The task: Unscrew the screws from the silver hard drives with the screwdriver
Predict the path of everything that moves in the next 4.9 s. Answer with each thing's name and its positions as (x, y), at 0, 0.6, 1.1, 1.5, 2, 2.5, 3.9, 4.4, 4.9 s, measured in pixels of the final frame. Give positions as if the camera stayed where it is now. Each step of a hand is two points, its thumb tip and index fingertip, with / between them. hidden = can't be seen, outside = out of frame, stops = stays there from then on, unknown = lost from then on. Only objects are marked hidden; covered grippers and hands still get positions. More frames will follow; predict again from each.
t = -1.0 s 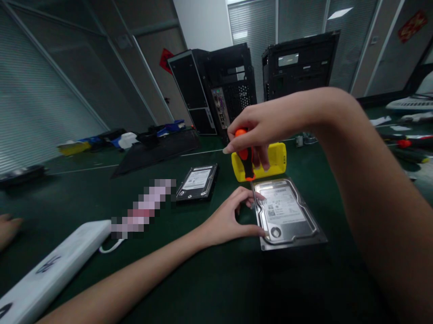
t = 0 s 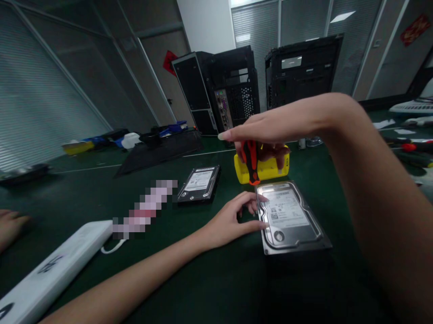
left hand: (269, 225)/(268, 201) (268, 224)/(267, 202) (269, 223)/(266, 206) (269, 223)/(265, 207) (269, 223)/(265, 208) (268, 223)/(264, 208) (266, 216)/(258, 214) (266, 216)/(258, 214) (272, 260)/(256, 218)

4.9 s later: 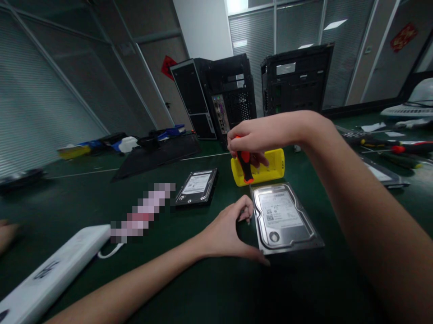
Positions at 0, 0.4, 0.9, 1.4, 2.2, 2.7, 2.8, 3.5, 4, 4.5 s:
orange and black screwdriver: (246, 167) (246, 165) (249, 163) (249, 163) (248, 159) (251, 155) (252, 155) (247, 159) (245, 153) (254, 152)
left hand: (266, 260)/(251, 220) (269, 269)/(252, 222) (270, 264)/(253, 221) (270, 263)/(252, 221) (274, 246)/(255, 219) (277, 244)/(256, 222) (276, 243)/(256, 222) (273, 244)/(253, 228) (267, 242)/(250, 227) (246, 185)/(241, 194)
right hand: (231, 150)/(237, 160) (228, 152)/(236, 161) (234, 148)/(239, 158) (235, 147)/(240, 157) (234, 144)/(234, 151) (238, 141)/(240, 149) (239, 141)/(241, 149) (229, 140)/(236, 152) (219, 145)/(237, 154) (241, 136)/(243, 148)

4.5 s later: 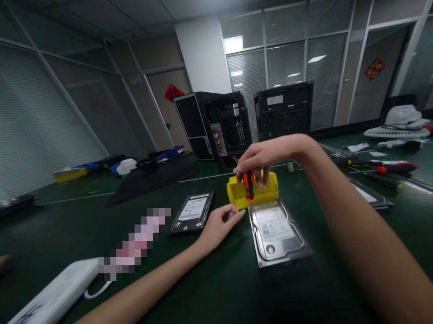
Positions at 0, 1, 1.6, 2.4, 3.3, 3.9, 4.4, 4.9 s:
orange and black screwdriver: (249, 187) (265, 183) (263, 184) (263, 184) (258, 186) stops
left hand: (244, 213)/(239, 222) (252, 210)/(246, 211) (251, 211)/(251, 203) (249, 204)/(247, 205) (251, 203)/(251, 204) (254, 201)/(253, 208) (247, 198)/(249, 205) (247, 212)/(250, 210)
right hand: (237, 174)/(240, 183) (257, 174)/(255, 178) (253, 176)/(253, 179) (253, 177)/(257, 181) (244, 177)/(249, 182) (244, 179)/(249, 182) (246, 179)/(249, 182) (247, 177)/(250, 181)

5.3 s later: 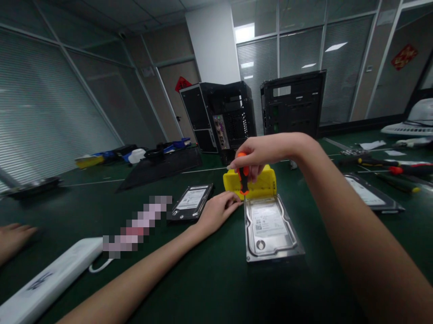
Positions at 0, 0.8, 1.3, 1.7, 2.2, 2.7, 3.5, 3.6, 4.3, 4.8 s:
orange and black screwdriver: (244, 179) (250, 172) (271, 165) (271, 165) (269, 166) (267, 166) (264, 167) stops
left hand: (240, 204)/(239, 205) (240, 204)/(237, 202) (241, 207)/(238, 206) (239, 205)/(237, 204) (239, 202)/(237, 201) (250, 198)/(248, 194) (247, 197)/(248, 196) stops
right hand: (232, 175)/(240, 177) (245, 170)/(249, 169) (266, 161)/(275, 161) (265, 161)/(275, 162) (261, 162)/(269, 163) (255, 165)/(268, 164) (255, 163)/(265, 165) (255, 163)/(264, 165) (252, 165)/(262, 165) (252, 165)/(261, 166)

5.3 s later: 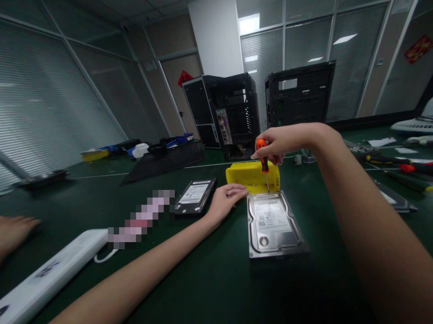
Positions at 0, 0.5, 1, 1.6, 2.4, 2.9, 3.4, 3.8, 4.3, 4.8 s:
orange and black screwdriver: (264, 163) (263, 164) (263, 163) (263, 163) (276, 156) stops
left hand: (247, 193)/(247, 189) (248, 193)/(248, 189) (248, 195)/(248, 189) (247, 203)/(256, 192) (245, 203)/(255, 194) (246, 201)/(250, 193) (244, 201)/(247, 198) (247, 192)/(248, 189) (242, 196)/(245, 194) (232, 203)/(235, 201)
right hand: (253, 160)/(264, 161) (250, 161)/(261, 163) (251, 162)/(262, 163) (252, 161)/(262, 163) (270, 152)/(276, 153) (271, 152)/(276, 154) (272, 153)/(278, 155) (270, 153)/(276, 154) (270, 156)/(276, 157) (269, 157)/(276, 158)

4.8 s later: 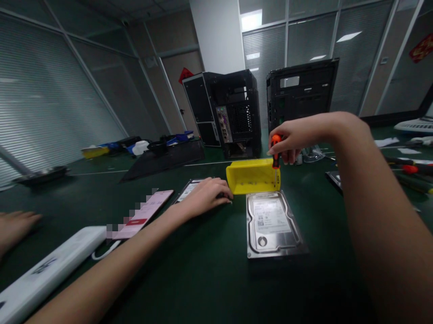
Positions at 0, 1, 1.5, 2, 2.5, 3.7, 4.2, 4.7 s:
orange and black screwdriver: (276, 158) (267, 165) (265, 164) (264, 165) (263, 165) (253, 162) (247, 161) (245, 163)
left hand: (230, 202)/(234, 200) (234, 202)/(237, 203) (245, 193)/(246, 193) (246, 194)/(247, 194) (246, 194)/(249, 193) (248, 192)/(252, 197) stops
right hand: (269, 156)/(276, 157) (258, 157)/(265, 161) (256, 160)/(262, 162) (253, 159)/(262, 163) (254, 161)/(262, 163) (244, 160)/(255, 159) (240, 157)/(247, 155) (237, 159)/(245, 159)

